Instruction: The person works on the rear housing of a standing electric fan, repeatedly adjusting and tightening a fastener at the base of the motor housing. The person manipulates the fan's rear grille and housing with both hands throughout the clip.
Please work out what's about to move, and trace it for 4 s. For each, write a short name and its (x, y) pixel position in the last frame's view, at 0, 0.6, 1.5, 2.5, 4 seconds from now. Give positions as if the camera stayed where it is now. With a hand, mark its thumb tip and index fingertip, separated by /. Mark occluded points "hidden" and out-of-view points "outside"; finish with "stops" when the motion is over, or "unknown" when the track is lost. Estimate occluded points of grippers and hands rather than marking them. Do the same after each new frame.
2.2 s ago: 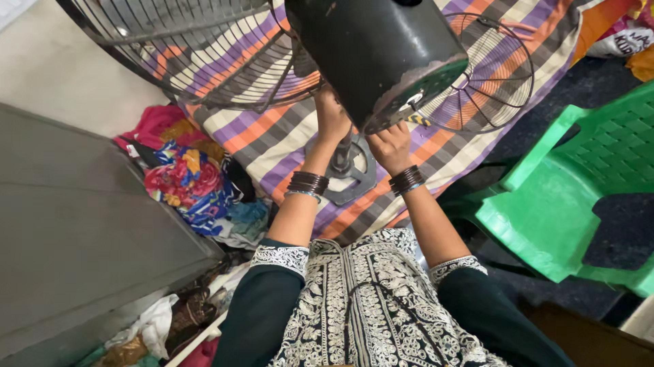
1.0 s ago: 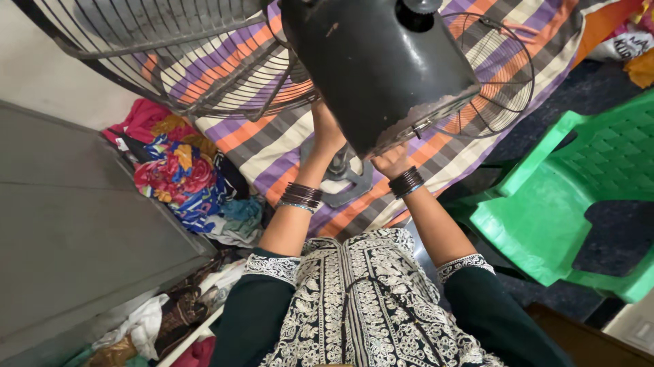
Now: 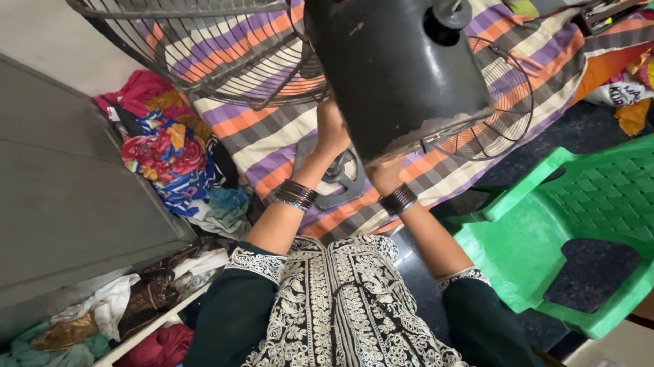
left hand: (364, 102)/(360, 99) (366, 108)/(361, 102) (368, 112)/(362, 99) (369, 118)/(363, 107) (357, 117)/(340, 90)
right hand: (365, 148)/(371, 134) (362, 151)/(364, 147) (374, 154)/(375, 151) (366, 153)/(363, 148) (365, 156)/(363, 157)

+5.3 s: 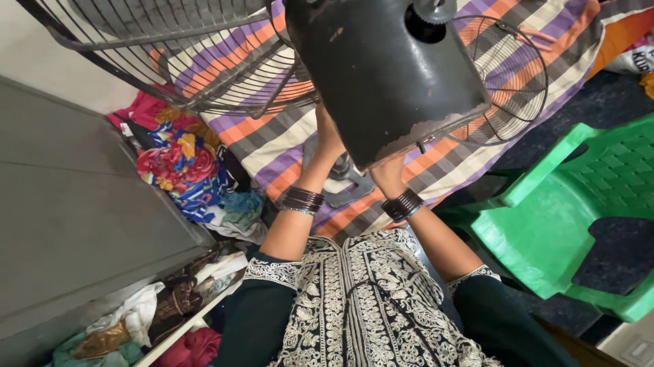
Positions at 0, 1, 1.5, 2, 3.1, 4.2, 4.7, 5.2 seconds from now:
left hand: (364, 108)/(356, 93) (368, 102)/(356, 93) (367, 100)/(357, 94) (367, 107)/(359, 92) (361, 101)/(351, 91) (361, 107)/(352, 95) (358, 107)/(339, 83) (355, 103)/(351, 85)
right hand: (366, 152)/(369, 141) (387, 137)/(380, 134) (372, 146)/(373, 141) (375, 148)/(385, 145) (356, 144)/(357, 135) (368, 151)/(368, 148) (378, 150)/(375, 136) (371, 142)/(373, 136)

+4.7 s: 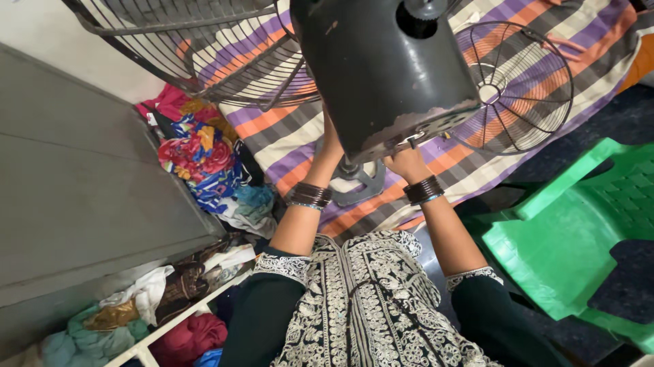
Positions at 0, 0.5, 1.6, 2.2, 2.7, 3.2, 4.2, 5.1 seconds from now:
small metal wrench: hidden hidden (374, 127) hidden hidden hidden (365, 144) (369, 124)
left hand: (364, 106)/(346, 81) (361, 102)/(358, 84) (378, 93)/(372, 79) (370, 93)/(365, 91) (362, 106)/(349, 83) (360, 128)/(358, 115) (366, 156)/(356, 160) (384, 142)/(382, 139)
right hand: (384, 151)/(382, 137) (377, 142)/(380, 136) (377, 128)/(373, 132) (383, 146)/(386, 148) (385, 142)/(383, 134) (381, 151)/(383, 148) (370, 124)/(362, 124) (375, 136)/(374, 124)

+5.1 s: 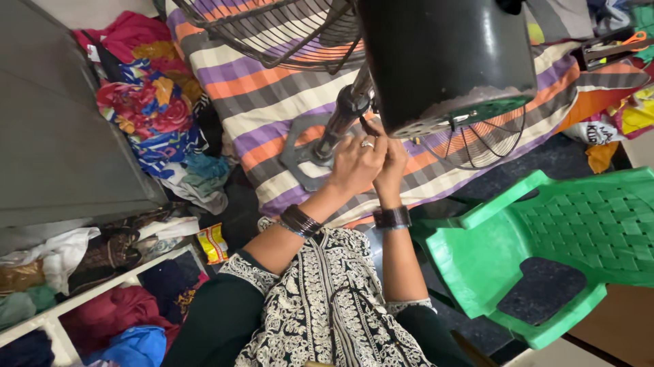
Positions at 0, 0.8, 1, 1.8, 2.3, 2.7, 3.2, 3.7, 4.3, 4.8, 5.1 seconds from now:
small metal wrench: (368, 128) (377, 159) (373, 166) (370, 169) hidden hidden hidden (360, 139) hidden hidden hidden
left hand: (378, 150)/(378, 147) (365, 158)/(371, 151) (360, 164)/(369, 155) (360, 167)/(370, 157) (367, 158)/(370, 156) (377, 158)/(384, 149) (403, 149)/(409, 138) (358, 139)/(356, 139) (354, 146)/(353, 146) (354, 143)/(354, 144) (340, 133)/(336, 129)
right hand: (370, 142)/(373, 129) (372, 142)/(373, 134) (370, 150)/(369, 138) (367, 156)/(371, 154) (366, 152)/(371, 154) (366, 148)/(372, 150) (369, 142)/(378, 138) (376, 139)/(383, 131) (383, 154)/(392, 148) (384, 153)/(386, 155) (393, 141)/(387, 133)

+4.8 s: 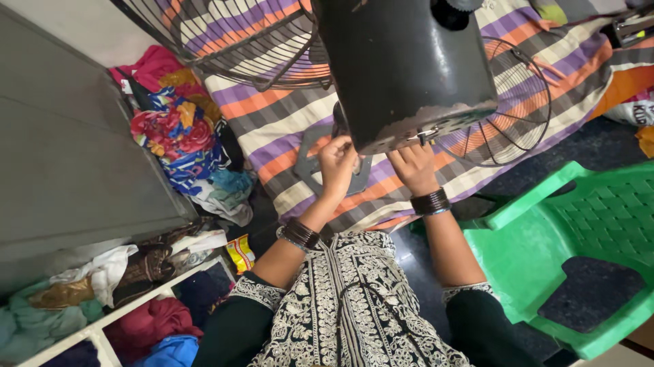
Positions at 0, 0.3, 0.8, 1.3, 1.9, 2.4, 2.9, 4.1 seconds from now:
left hand: (359, 143)/(360, 145) (343, 136)/(339, 133) (351, 110)/(338, 83) (350, 117)/(347, 99) (344, 110)/(340, 88) (350, 108)/(332, 75) (367, 123)/(345, 79) (364, 120)/(335, 76)
right hand: (390, 149)/(392, 150) (398, 136)/(391, 129) (389, 133)/(383, 127) (385, 139)/(383, 124) (385, 139)/(381, 126) (384, 137)/(385, 123) (401, 121)/(403, 110) (380, 136)/(382, 132)

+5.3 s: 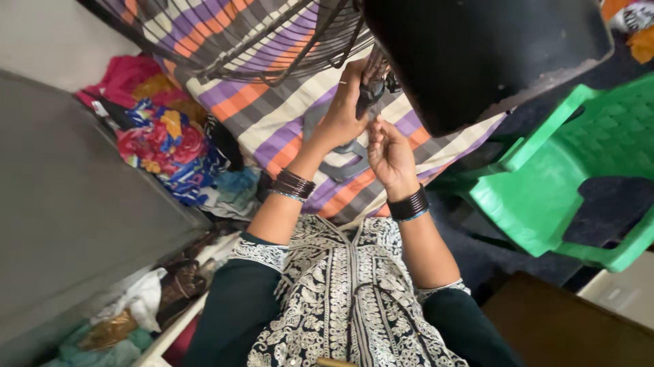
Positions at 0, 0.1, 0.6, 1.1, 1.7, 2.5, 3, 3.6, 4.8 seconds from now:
left hand: (370, 107)/(368, 61) (370, 110)/(367, 66) (368, 106)/(345, 58) (373, 88)/(362, 62) (378, 76)/(360, 50) (377, 100)/(355, 54) (370, 108)/(360, 57) (375, 106)/(354, 60) (367, 100)/(373, 94)
right hand: (384, 120)/(380, 123) (380, 124)/(377, 125) (389, 123)/(392, 122) (392, 111)/(397, 108) (389, 112)/(395, 103) (383, 121)/(378, 123) (385, 112)/(385, 121) (402, 116)/(401, 117) (383, 122)/(378, 116)

